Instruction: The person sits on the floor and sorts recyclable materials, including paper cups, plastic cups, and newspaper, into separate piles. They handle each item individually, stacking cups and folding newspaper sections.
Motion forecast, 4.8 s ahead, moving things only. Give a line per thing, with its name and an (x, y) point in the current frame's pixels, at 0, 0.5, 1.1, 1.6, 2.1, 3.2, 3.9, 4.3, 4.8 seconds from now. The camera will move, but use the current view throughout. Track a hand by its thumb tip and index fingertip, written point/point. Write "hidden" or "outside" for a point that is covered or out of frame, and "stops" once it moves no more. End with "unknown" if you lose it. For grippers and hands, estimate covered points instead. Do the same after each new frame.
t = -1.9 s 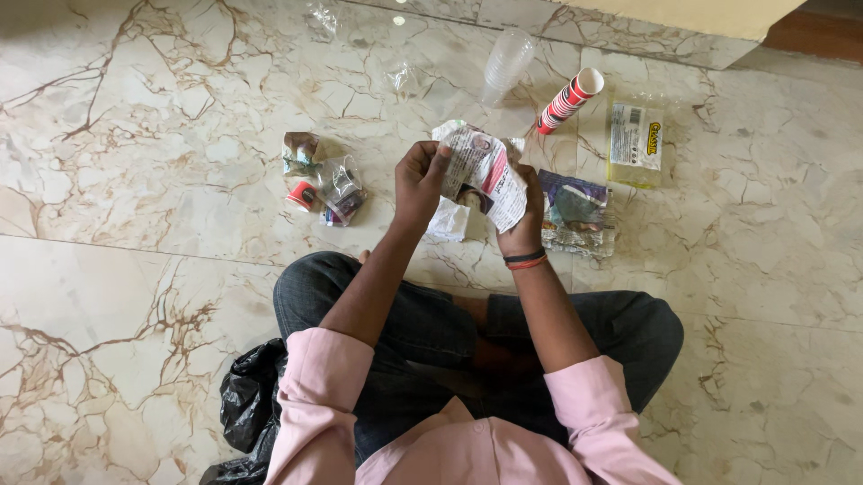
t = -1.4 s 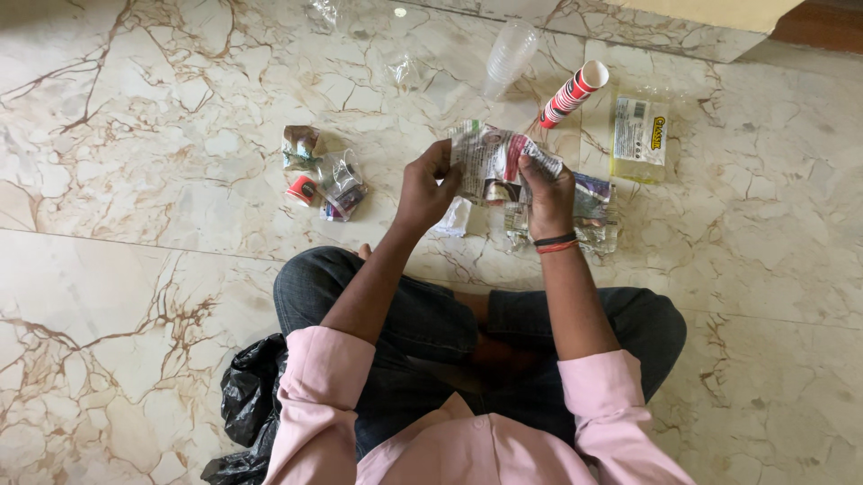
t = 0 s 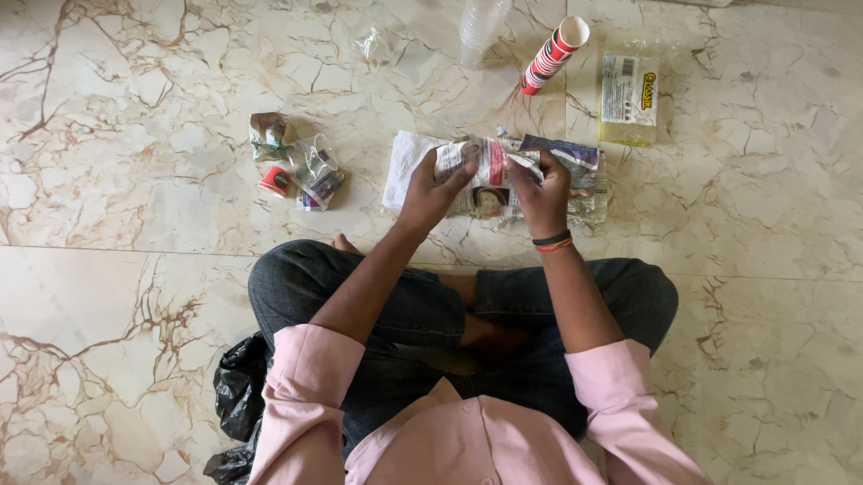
newspaper piece with portrait and red stripe: (488, 175) (498, 195) (577, 163) (590, 157) (583, 140) (501, 197) stops
newspaper piece with teal print: (270, 135) (270, 135) (270, 135) (270, 135) (270, 135) (270, 135) (266, 147) (253, 119) (383, 126)
left hand: (472, 168)/(463, 155) (469, 163)/(478, 171) (518, 138)/(533, 138) (532, 154)/(515, 154) (526, 163)/(513, 142) (259, 136)/(251, 133) (274, 158)/(270, 165) (255, 128)/(236, 125) (363, 135)/(370, 105)
right hand: (505, 165)/(511, 165) (531, 160)/(501, 160) (579, 163)/(569, 150) (586, 156)/(588, 157) (542, 154)/(570, 125) (530, 168)/(565, 143) (543, 169)/(568, 159) (498, 174)/(517, 154) (382, 122)/(389, 108)

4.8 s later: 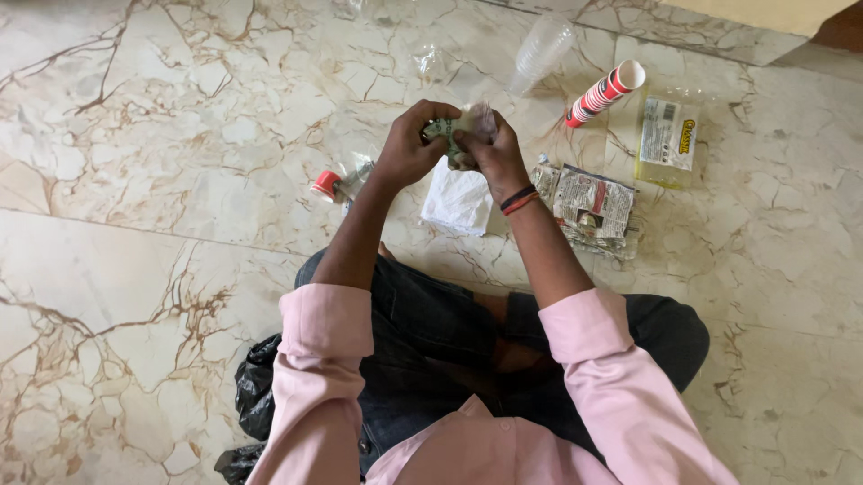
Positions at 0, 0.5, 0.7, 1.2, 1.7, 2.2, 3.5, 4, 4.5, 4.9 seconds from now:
newspaper piece with teal print: (461, 135) (490, 138) (477, 134) (481, 138) (491, 160) (504, 161) (510, 179) (543, 182) (589, 184) (589, 192)
left hand: (442, 141)/(453, 115) (487, 152)/(483, 143) (473, 140)/(468, 146) (474, 169)/(488, 133) (475, 168)/(486, 163) (470, 144)/(465, 144) (475, 128)/(460, 130) (491, 164)/(483, 138) (521, 198)/(520, 200) (554, 210)/(544, 206)
right hand: (461, 131)/(468, 119) (513, 128)/(497, 137) (504, 142)/(513, 121) (478, 174)/(496, 124) (509, 161)/(509, 128) (525, 167)/(528, 147) (536, 180)/(545, 170) (572, 183)/(582, 175) (615, 183)/(623, 168) (606, 185)/(627, 160)

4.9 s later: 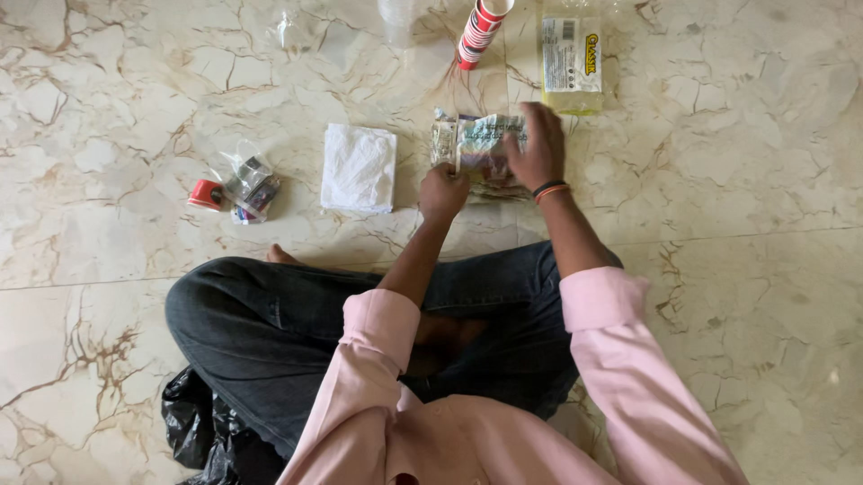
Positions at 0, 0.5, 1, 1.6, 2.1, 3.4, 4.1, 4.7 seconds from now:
newspaper piece with teal print: (491, 148) (511, 143) (489, 166) (489, 166) (489, 166) hidden hidden hidden
newspaper piece with dark photo and green edge: (252, 190) (252, 190) (252, 190) (252, 190) (252, 190) (525, 143) (490, 158) (502, 159)
left hand: (462, 174)/(454, 172) (502, 171)/(481, 134) (466, 169)/(448, 127) (237, 243)/(237, 235) (226, 207)/(252, 203) (478, 156)/(476, 155) (463, 159)/(445, 129) (481, 209)/(475, 161)
right hand: (509, 136)/(523, 105) (472, 172)/(478, 135) (498, 160)/(545, 131) (518, 152)/(539, 124) (509, 165)/(519, 147) (564, 134)/(552, 132) (516, 150)/(527, 125) (521, 184)/(527, 167)

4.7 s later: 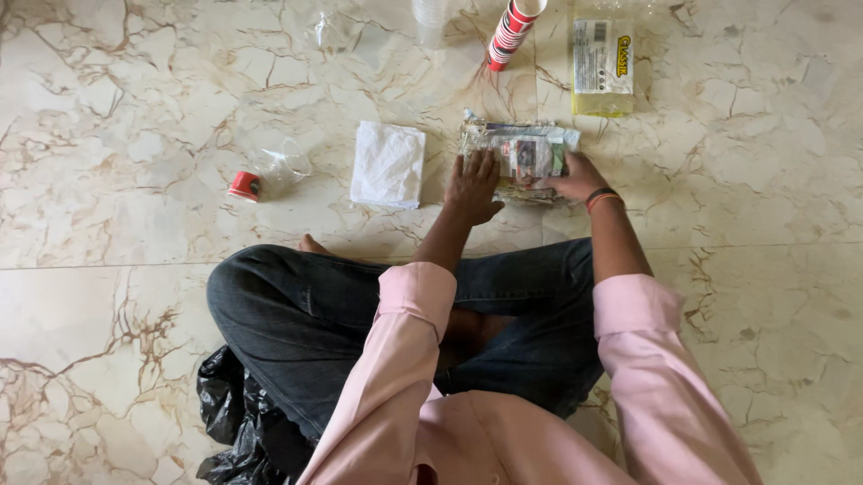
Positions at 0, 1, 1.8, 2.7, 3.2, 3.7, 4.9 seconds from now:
clear plastic cup: (285, 163) (289, 173) (316, 141) (336, 143) (363, 119) outside hidden
left hand: (502, 207)/(498, 159) (279, 213)/(241, 155) (301, 171)/(280, 125) (322, 181)/(297, 112) (355, 174)/(328, 117) (348, 156)/(277, 75) (299, 121)/(249, 70)
right hand: (545, 184)/(552, 166) (283, 172)/(299, 160) (303, 162)/(291, 139) (325, 167)/(313, 153) (366, 138)/(366, 103) outside (317, 33)/(331, 32)

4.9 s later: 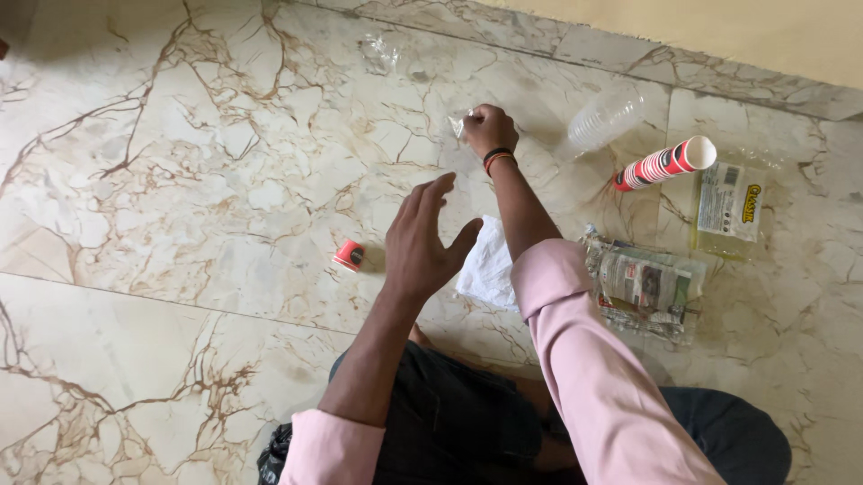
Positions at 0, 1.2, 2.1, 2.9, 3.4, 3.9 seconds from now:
clear plastic cup: (462, 124) (550, 242) (694, 96) hidden hidden hidden
clear plastic cup: (382, 53) (382, 53) (382, 53) (382, 53) (429, 74) (652, 115)
small red paper cup: (351, 255) (351, 255) (351, 255) (351, 255) (339, 255) (455, 263)
left hand: (481, 224)/(451, 171) (527, 273)/(510, 209) (524, 271)/(509, 211) (362, 271)/(317, 226) (349, 265)/(330, 245) (450, 283)/(439, 242)
right hand: (462, 117)/(471, 117) (564, 248)/(547, 236) (670, 100)/(674, 99) (517, 84)/(523, 82) (453, 92)/(455, 84) (664, 111)/(648, 101)

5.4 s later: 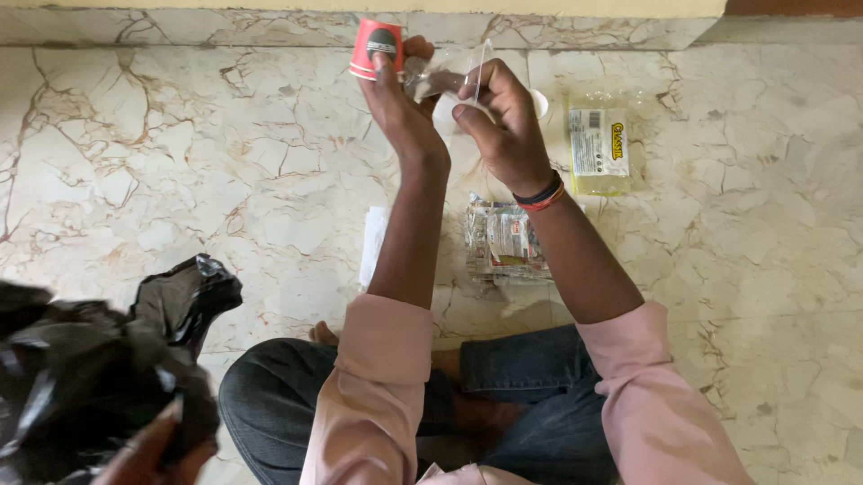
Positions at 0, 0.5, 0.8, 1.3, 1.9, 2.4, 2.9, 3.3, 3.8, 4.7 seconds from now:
clear plastic cup: (452, 77) (488, 49) (455, 54) (450, 71) hidden hidden hidden hidden hidden hidden
small red paper cup: (378, 50) (358, 61) (319, 99) (387, 98) (546, 91) (535, 101) hidden hidden hidden hidden
black plastic bag: (148, 350) (148, 350) (148, 350) (148, 350) (148, 350) (308, 236) (267, 225) (286, 217) (250, 288) (258, 186)
stack of clear plastic cups: (452, 119) (452, 119) (452, 119) (452, 119) (452, 119) (452, 119) (452, 119) (452, 119) (452, 119) (464, 70)
left hand: (381, 67)/(387, 50) (355, 69)/(368, 56) (321, 108)/(330, 95) (394, 106)/(397, 95) (454, 164)/(417, 89) (282, 211)/(230, 192) (256, 180)/(256, 178) (293, 237)/(205, 188) (158, 194)/(176, 188) (161, 167)/(181, 152)
right hand: (462, 111)/(465, 94) (496, 57)/(492, 47) (457, 60)/(458, 50) (443, 75)/(452, 69) (534, 106)/(553, 63) (532, 107)/(544, 99) (374, 266)/(388, 180) (332, 219)/(326, 213) (465, 137)/(441, 125) (432, 92)/(488, 68)

